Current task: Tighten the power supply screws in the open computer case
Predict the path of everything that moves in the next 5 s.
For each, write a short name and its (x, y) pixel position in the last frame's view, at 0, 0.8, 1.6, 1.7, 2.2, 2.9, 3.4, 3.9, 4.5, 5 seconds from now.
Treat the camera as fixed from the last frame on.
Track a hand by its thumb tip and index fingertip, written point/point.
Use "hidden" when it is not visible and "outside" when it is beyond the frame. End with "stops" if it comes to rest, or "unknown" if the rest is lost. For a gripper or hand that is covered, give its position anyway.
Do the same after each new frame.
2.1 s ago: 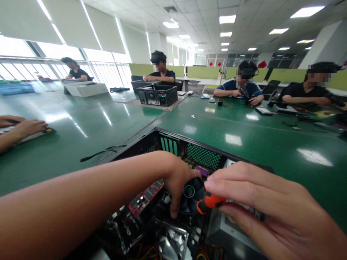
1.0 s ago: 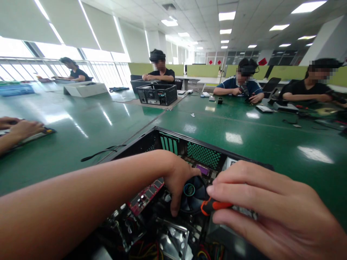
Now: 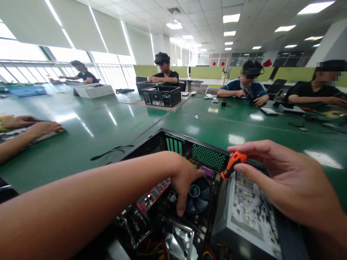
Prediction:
orange and black screwdriver: (233, 163) (233, 165) (230, 162) (231, 163) (231, 165) (231, 163) (229, 160) (231, 158) (228, 161) (226, 191)
right hand: (240, 169)/(237, 151) (233, 168)/(240, 158) (238, 167)/(226, 150) (234, 168)/(227, 153) (233, 168)/(229, 155) (233, 166)/(225, 153) (237, 165)/(225, 148) (240, 164)/(229, 147) (237, 167)/(227, 150) (240, 198)/(225, 171)

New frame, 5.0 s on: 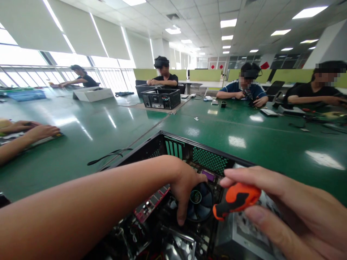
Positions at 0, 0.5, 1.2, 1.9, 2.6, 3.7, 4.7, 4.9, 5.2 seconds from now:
orange and black screwdriver: (233, 201) (223, 207) (221, 208) (227, 214) (237, 165) (235, 177) (233, 172) (232, 169) (237, 176)
left hand: (179, 221)/(211, 185) (181, 219)/(211, 191) (181, 220)/(210, 190) (179, 220)/(209, 188) (177, 222)/(209, 175) (179, 222)/(210, 177) stops
right hand: (249, 209)/(230, 178) (238, 219)/(217, 191) (238, 225)/(221, 199) (232, 221)/(221, 199) (246, 171)/(235, 151) (239, 181)/(230, 166) (242, 175)/(234, 162) (245, 172)/(231, 156) (237, 180)/(240, 168)

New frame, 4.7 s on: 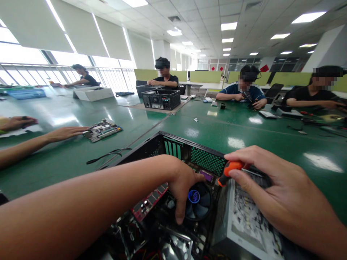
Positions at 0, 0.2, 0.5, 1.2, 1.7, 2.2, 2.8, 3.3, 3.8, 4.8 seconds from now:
orange and black screwdriver: (228, 172) (228, 168) (232, 176) (229, 172) (229, 175) (228, 173) (220, 202) (218, 204) (222, 216) (223, 210)
left hand: (177, 221)/(208, 176) (177, 221)/(207, 176) (178, 219)/(209, 177) (172, 203)/(206, 182) (176, 210)/(207, 186) (181, 220)/(213, 187) (180, 219)/(210, 193) (182, 217)/(209, 193) (180, 220)/(209, 190) (179, 219)/(209, 187)
right hand: (236, 174)/(229, 162) (239, 172)/(227, 156) (232, 179)/(235, 168) (241, 176)/(226, 159) (237, 180)/(228, 166) (236, 176)/(226, 164) (237, 211)/(220, 187) (237, 216)/(219, 196) (230, 236)/(221, 209) (234, 224)/(228, 202)

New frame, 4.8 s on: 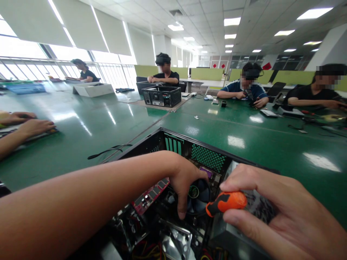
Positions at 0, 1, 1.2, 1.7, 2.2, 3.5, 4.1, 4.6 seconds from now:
orange and black screwdriver: (223, 203) (220, 193) (221, 192) (221, 194) (234, 165) (230, 170) (231, 173) (227, 169)
right hand: (234, 217)/(228, 196) (234, 203)/(218, 189) (233, 200)/(222, 181) (236, 204)/(227, 184) (245, 172)/(241, 150) (235, 173)/(235, 162) (232, 177)/(233, 168) (235, 176)/(228, 159)

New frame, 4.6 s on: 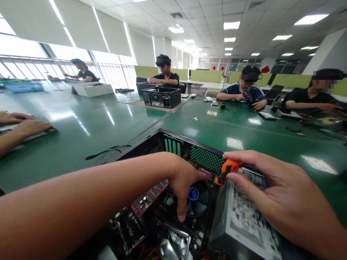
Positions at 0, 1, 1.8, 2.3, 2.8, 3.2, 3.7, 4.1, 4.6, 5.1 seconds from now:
orange and black screwdriver: (227, 170) (228, 166) (231, 172) (233, 172) (216, 205) (219, 207) (217, 201) (218, 205) (231, 168) (228, 171)
left hand: (179, 216)/(210, 180) (180, 216)/(209, 181) (180, 216)/(210, 181) (178, 216)/(209, 183) (177, 214)/(206, 188) (180, 216)/(210, 189) (180, 216)/(210, 188) (179, 217)/(208, 188) (176, 217)/(207, 185) (177, 216)/(210, 184)
right hand: (236, 178)/(228, 161) (239, 172)/(226, 151) (232, 177)/(227, 165) (245, 181)/(233, 161) (234, 217)/(217, 193) (227, 221)/(215, 196) (232, 215)/(220, 196) (236, 222)/(221, 199) (240, 173)/(232, 155) (235, 175)/(227, 160)

